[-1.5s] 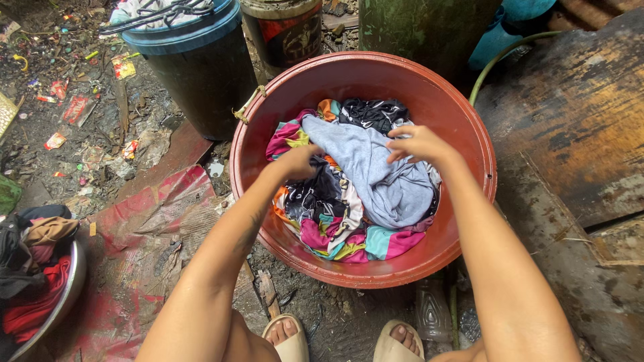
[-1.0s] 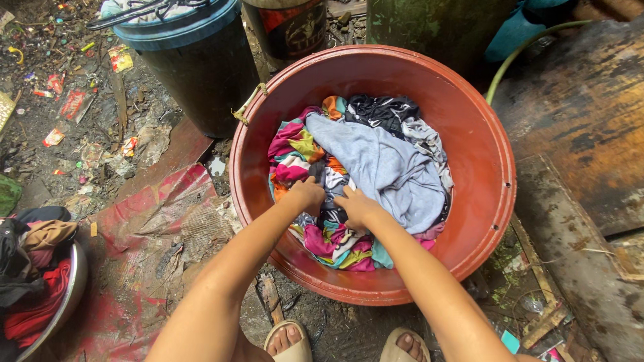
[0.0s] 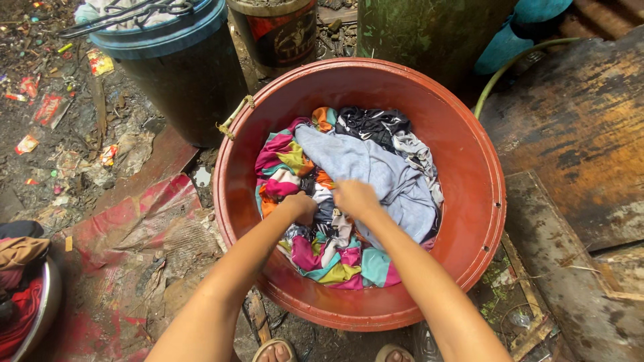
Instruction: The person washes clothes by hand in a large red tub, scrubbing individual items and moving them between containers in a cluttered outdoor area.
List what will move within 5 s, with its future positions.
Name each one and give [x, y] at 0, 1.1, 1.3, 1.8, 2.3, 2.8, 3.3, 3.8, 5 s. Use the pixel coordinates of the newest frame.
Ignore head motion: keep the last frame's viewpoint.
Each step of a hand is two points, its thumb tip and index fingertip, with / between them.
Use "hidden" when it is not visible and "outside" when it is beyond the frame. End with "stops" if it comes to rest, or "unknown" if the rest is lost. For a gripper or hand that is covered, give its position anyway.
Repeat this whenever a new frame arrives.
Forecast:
light blue garment: [382, 181] [372, 198] [371, 214] [374, 219] [370, 218] [376, 215] [382, 209] [383, 211] [374, 239]
gray garment with black panels: [419, 159] [419, 159] [419, 159] [419, 159] [419, 159] [419, 159] [419, 159] [410, 152] [378, 157]
small dark patterned garment: [322, 209] [294, 217] stops
left hand: [306, 222]/[308, 215] [328, 173]/[315, 149] [334, 211]/[339, 182] [343, 270]/[361, 225] [354, 245]/[357, 217] [368, 213]/[353, 210] [365, 207]/[354, 202] [363, 210]/[358, 189] [346, 117]/[348, 110]
right hand: [337, 196]/[340, 190] [365, 262]/[363, 256] [366, 292]/[359, 284] [365, 213]/[371, 171] [363, 202]/[369, 177] [362, 187]/[369, 178] [398, 159]/[415, 139] [402, 153]/[404, 164] [384, 177]/[417, 110]

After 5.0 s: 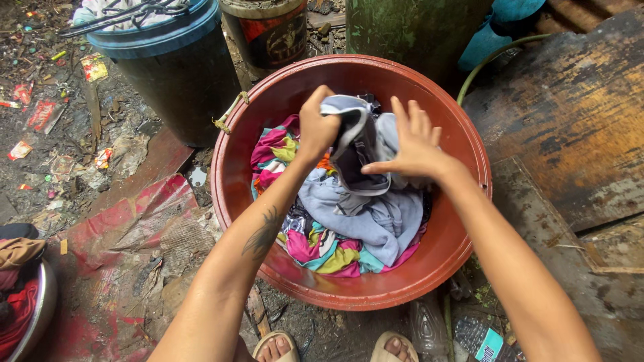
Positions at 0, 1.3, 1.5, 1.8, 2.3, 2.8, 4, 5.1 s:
black shirt with white print: [370, 104] [325, 116] [332, 167] [326, 178] [330, 195] [340, 201] [341, 146] [349, 149]
gray garment with black panels: [364, 146] [406, 151] [387, 194] [398, 199] stops
left hand: [333, 111]/[335, 105] [296, 106]/[295, 93] [290, 152]/[289, 148] [293, 168]/[290, 155] [276, 200]/[279, 193] [285, 202]/[297, 184] [309, 86]/[315, 97] [314, 133]/[310, 107]
right hand: [371, 168]/[400, 105] [410, 103]/[424, 103] [388, 163]/[411, 148] [348, 193]/[339, 161] [362, 199]/[361, 190] [385, 206]/[390, 198] [343, 103]/[338, 101] [352, 103]/[346, 105]

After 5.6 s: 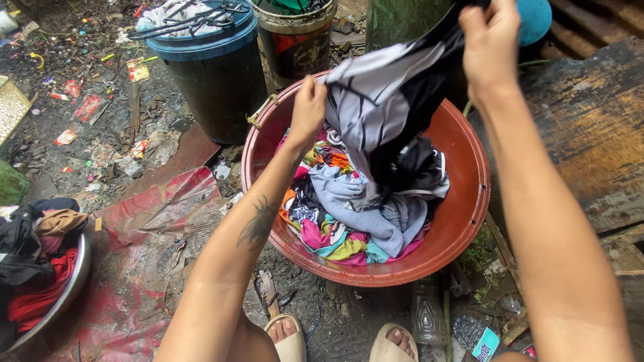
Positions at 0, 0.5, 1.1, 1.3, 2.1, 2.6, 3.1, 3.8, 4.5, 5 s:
black shirt with white print: [387, 111] [355, 132] [340, 132] [335, 119] [353, 103] [361, 95] [352, 169] [348, 167] [344, 176] [356, 97]
left hand: [323, 84]/[320, 94] [308, 75]/[294, 53] [336, 56]/[334, 52] [297, 49]/[294, 43] [282, 46]/[280, 38] [282, 29]/[282, 29] [331, 192]/[334, 180] [335, 178]/[337, 170] [329, 175]/[329, 177] [402, 23]/outside
right hand: [466, 2]/[470, 8] [417, 89]/[428, 53] [359, 130]/[363, 106] [387, 87]/[395, 96] [425, 57]/[425, 61] [439, 36]/[429, 43] [360, 201]/[364, 178] [351, 181]/[355, 169] [353, 184]/[363, 170] [385, 29]/[383, 19]

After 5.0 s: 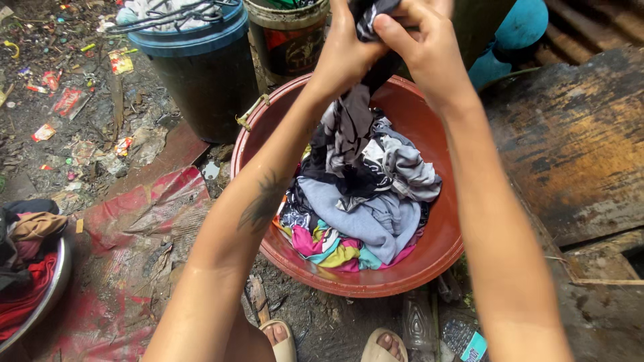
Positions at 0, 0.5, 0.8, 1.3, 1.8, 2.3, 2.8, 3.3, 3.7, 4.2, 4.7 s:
black shirt with white print: [354, 101] [344, 84] [385, 100] [367, 107] [369, 131] [378, 129] [378, 118] [370, 129] [365, 143] [384, 164] [378, 124]
left hand: [402, 27]/outside outside [326, 150]/[298, 87] [334, 101]/[315, 90] [371, 121]/[370, 108] [356, 155]/[366, 110] [351, 98]/[359, 106] [360, 108]/[381, 115] [378, 111]/[388, 124] [396, 160]/[399, 169] [360, 100]/[352, 98]
right hand: [384, 33]/[383, 23] [396, 101]/[395, 99] [397, 63]/[423, 28] [413, 120]/[404, 94] [389, 121]/[357, 114] [413, 103]/[399, 107] [407, 84]/[403, 91] [381, 91]/[381, 98] [355, 141]/[354, 141] [345, 194]/[349, 191] [400, 106]/[384, 119]

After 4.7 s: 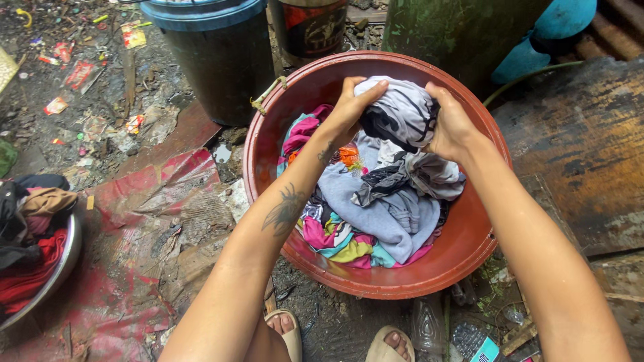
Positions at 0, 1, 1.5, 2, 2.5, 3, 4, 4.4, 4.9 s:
black shirt with white print: [399, 111] [169, 97] outside outside outside outside hidden hidden hidden
gray garment with black panels: [423, 176] [423, 176] [423, 176] [423, 176] [423, 176] [423, 176] [423, 176] [436, 165] [521, 124]
left hand: [381, 83]/[371, 80] [97, 106]/[102, 91] outside unknown
right hand: [426, 91]/[405, 105] [208, 29]/[202, 29] outside outside outside outside [432, 139]/[435, 127] [429, 174]/[424, 164] [487, 97]/[489, 92]

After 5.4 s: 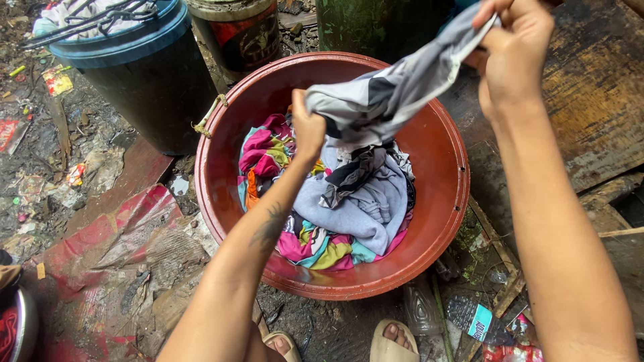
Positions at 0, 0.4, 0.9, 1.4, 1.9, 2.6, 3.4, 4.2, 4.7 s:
gray garment with black panels: [382, 99] [338, 156] [334, 130] [352, 132] [348, 151] [343, 173] [335, 118] [348, 119] [350, 117]
left hand: [314, 115]/[313, 96] [304, 141]/[306, 128] [324, 83]/[316, 70] [326, 105]/[313, 83] [308, 132]/[306, 127] [299, 188]/[301, 184] [281, 44]/[292, 58] [300, 86]/[303, 81] [304, 67]/[295, 71]
right hand: [465, 28]/[470, 29] [365, 175]/[363, 146] [357, 119]/[365, 94] [379, 102]/[370, 98] [383, 153]/[393, 152] [380, 181]/[383, 176] [380, 115]/[377, 105] [396, 90]/[399, 81] [402, 69]/[403, 68]

